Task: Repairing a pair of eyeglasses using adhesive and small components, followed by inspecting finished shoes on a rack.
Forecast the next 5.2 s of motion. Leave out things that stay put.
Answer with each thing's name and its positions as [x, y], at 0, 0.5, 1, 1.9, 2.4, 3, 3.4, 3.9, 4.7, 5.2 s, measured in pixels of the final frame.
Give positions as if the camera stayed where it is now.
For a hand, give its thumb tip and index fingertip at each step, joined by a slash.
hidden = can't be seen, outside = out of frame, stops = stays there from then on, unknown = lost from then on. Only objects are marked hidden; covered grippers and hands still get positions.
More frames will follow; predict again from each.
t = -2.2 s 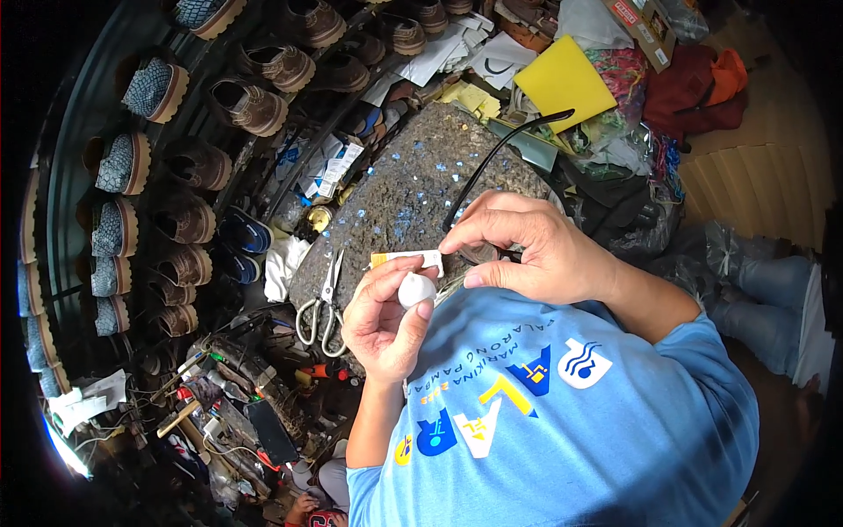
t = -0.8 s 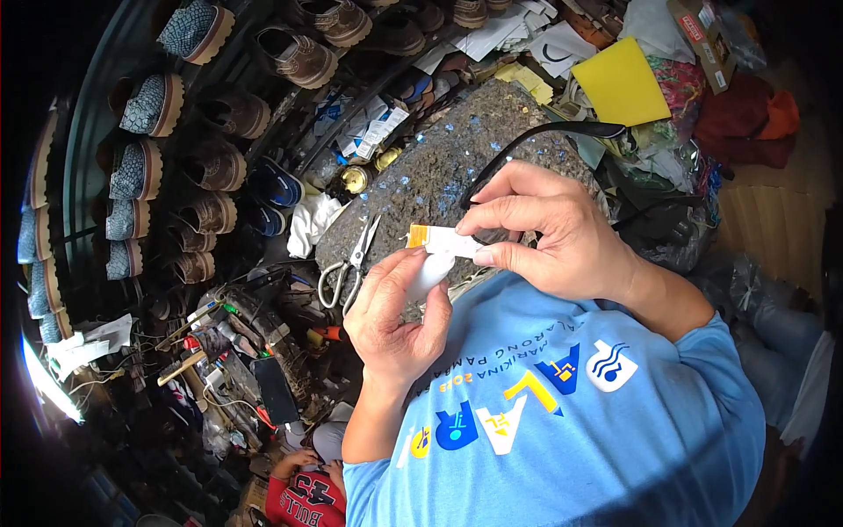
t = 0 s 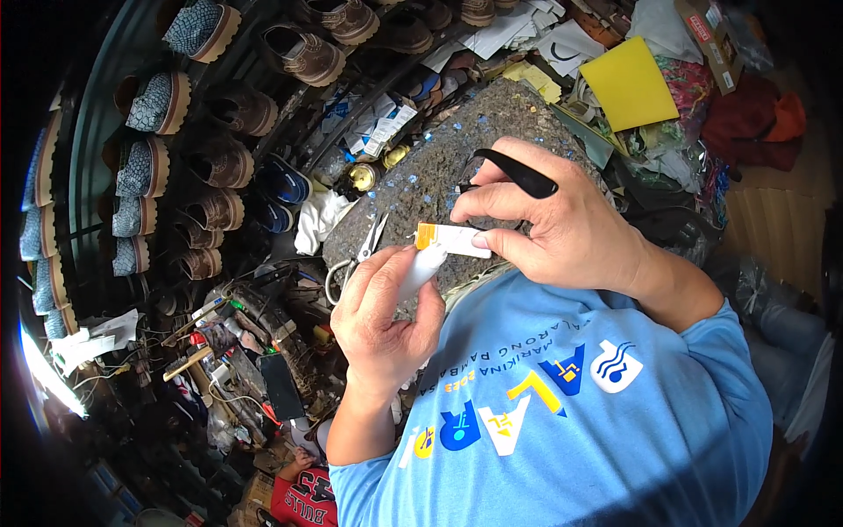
black-framed eyeglasses: [494, 204] [487, 212] [574, 177] [548, 211] [490, 224] [494, 216] [497, 246] [470, 192] [478, 201] [488, 203]
small white glue bottle: [421, 270] [419, 268] [379, 286] [380, 277] [380, 277] [380, 277] [380, 277] hidden hidden hidden
left hand: [424, 275]/[411, 253] [417, 278]/[407, 253] [392, 294]/[372, 280] [403, 288]/[375, 277] [511, 262]/[451, 204] [516, 242]/[479, 182] [513, 278]/[493, 210] [466, 211]/[463, 175] [476, 213]/[471, 202] [484, 213]/[484, 205]
right hand: [487, 233]/[469, 215] [479, 238]/[461, 211] [587, 194]/[557, 147] [555, 155]/[509, 139] [543, 213]/[513, 146] [554, 217]/[534, 155] [547, 214]/[526, 195] [515, 164]/[507, 155] [509, 188]/[498, 184] [517, 198]/[517, 190]

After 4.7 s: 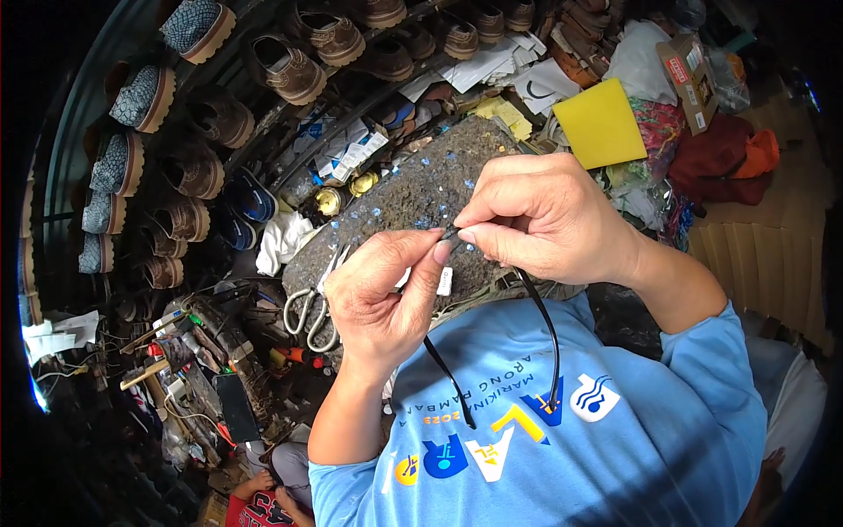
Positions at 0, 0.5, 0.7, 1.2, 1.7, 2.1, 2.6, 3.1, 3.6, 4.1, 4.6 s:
black-framed eyeglasses: [445, 240] [454, 243] [457, 244] [457, 237] [453, 236] [449, 237] [454, 239] [454, 209] [455, 204] [415, 251] [412, 252]
left hand: [442, 251]/[438, 241] [450, 252]/[451, 245] [454, 250]/[455, 246] [453, 246]/[451, 241] [446, 250]/[444, 240] [440, 245]/[438, 235] [447, 254]/[445, 242] [439, 222]/[442, 208] [435, 218]/[442, 203] [477, 289]/[431, 295] [451, 305]/[457, 281]
right hand: [477, 229]/[466, 225] [484, 240]/[485, 232] [486, 233]/[476, 229] [485, 232]/[481, 226] [479, 231]/[470, 221] [476, 231]/[466, 226] [481, 231]/[470, 230] [476, 210]/[469, 197] [475, 208]/[472, 191] [504, 265]/[500, 249] [506, 282]/[499, 267]

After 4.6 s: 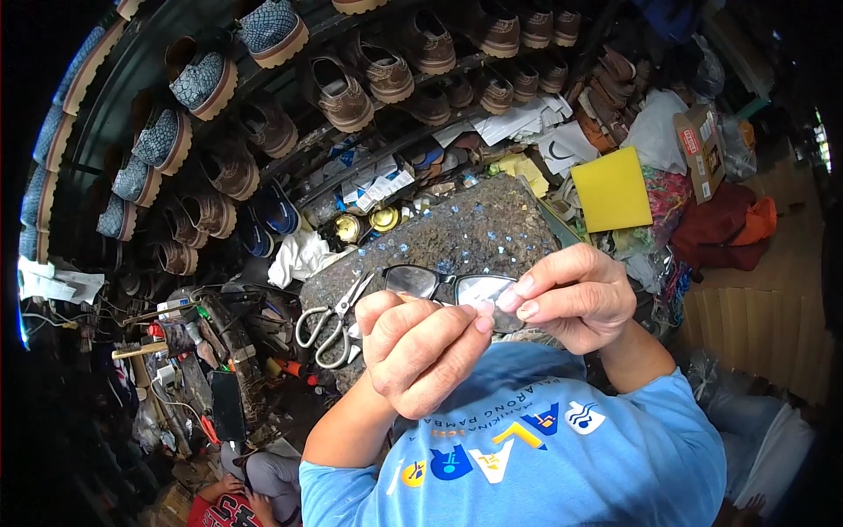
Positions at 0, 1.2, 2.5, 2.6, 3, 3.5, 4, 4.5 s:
black-framed eyeglasses: [450, 286] [449, 267] [477, 219] [480, 214] [482, 212] [478, 202] [462, 195] [441, 202]
left hand: [473, 337]/[487, 315] [466, 332]/[482, 311] [468, 233]/[475, 254] [471, 230]/[476, 251] [494, 225]/[463, 240] [458, 218]/[469, 206] [443, 203]/[450, 193] [443, 265]/[439, 251]
right hand: [525, 321]/[524, 307] [516, 332]/[489, 257] [518, 274]/[512, 261] [520, 272]/[513, 258] [542, 247]/[532, 232] [517, 203]/[493, 192] [497, 190]/[471, 180] [508, 261]/[490, 192]

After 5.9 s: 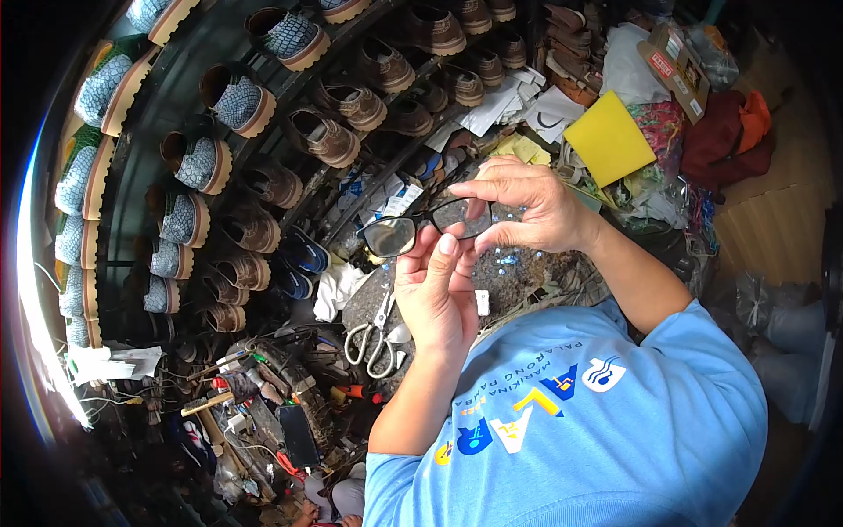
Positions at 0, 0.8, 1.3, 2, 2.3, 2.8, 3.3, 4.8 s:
black-framed eyeglasses: [424, 223] [427, 230] [431, 233] [426, 238] [428, 244] [429, 240] [466, 229] [480, 226]
left hand: [443, 245]/[428, 228] [453, 249]/[434, 237] [459, 258]/[437, 240] [451, 269]/[427, 243] [459, 282]/[428, 256] [458, 280]/[427, 261] [457, 239]/[452, 226] [476, 237]/[475, 230]
right hand: [482, 250]/[453, 195] [486, 257]/[465, 184] [494, 258]/[486, 211] [501, 252]/[487, 221] [506, 259]/[498, 235] [505, 265]/[503, 243] [494, 227]/[488, 215] [503, 223]/[499, 220]

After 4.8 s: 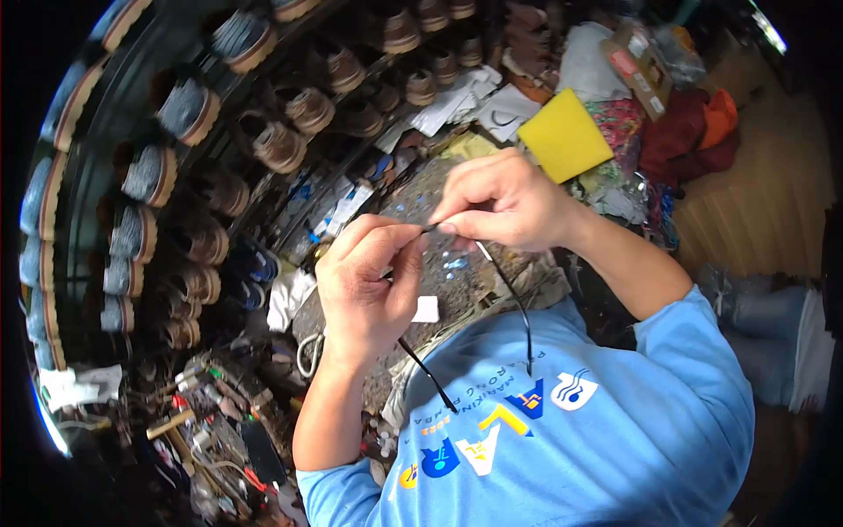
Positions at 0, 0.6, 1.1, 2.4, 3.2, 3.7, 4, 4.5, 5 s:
black-framed eyeglasses: [425, 231] [442, 187] [436, 207] [433, 251] [438, 267] [434, 276] [431, 277] [436, 289] [444, 295]
left hand: [421, 242]/[419, 235] [435, 194]/[434, 189] [427, 218]/[427, 211] [434, 247]/[430, 245] [427, 242]/[425, 232] [424, 250]/[425, 238] [419, 250]/[422, 245] [428, 259]/[428, 257] [439, 265]/[437, 267]
right hand: [450, 227]/[446, 223] [458, 189]/[450, 186] [463, 211]/[458, 201] [458, 226]/[449, 230] [454, 223]/[449, 217] [455, 222]/[443, 215] [451, 226]/[442, 221] [453, 238]/[447, 230] [457, 249]/[452, 239]

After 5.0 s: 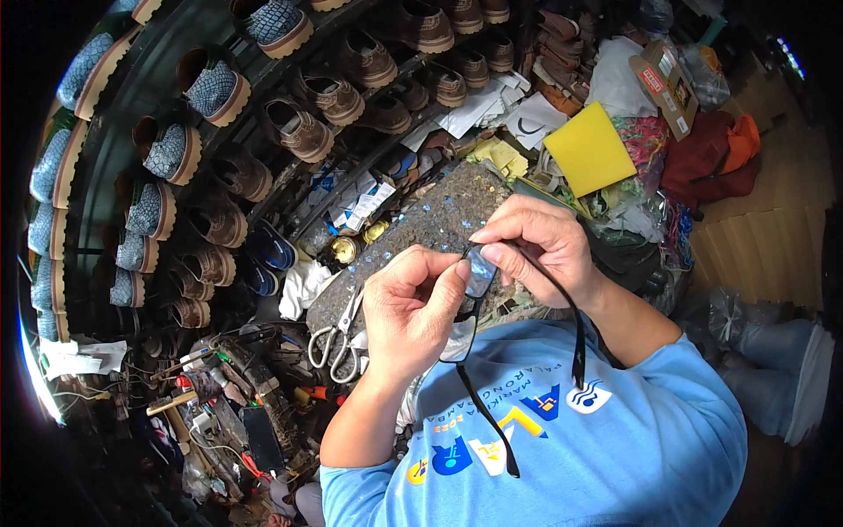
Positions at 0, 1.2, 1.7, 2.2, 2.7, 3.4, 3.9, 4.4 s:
black-framed eyeglasses: [468, 300] [467, 302] [473, 292] [464, 279] [462, 266] [455, 248] [374, 195] [371, 175]
left hand: [464, 270]/[462, 272] [440, 264]/[450, 262] [443, 266]/[450, 260] [455, 268]/[449, 254] [468, 267]/[458, 252] [447, 254]/[443, 241] [364, 188]/[357, 174] [338, 157]/[329, 151]
right hand: [484, 256]/[479, 246] [492, 241]/[465, 232] [488, 236]/[463, 229] [483, 246]/[476, 202] [487, 211]/[460, 230] [464, 205]/[447, 210] [369, 150]/[359, 152] [344, 106]/[331, 104]

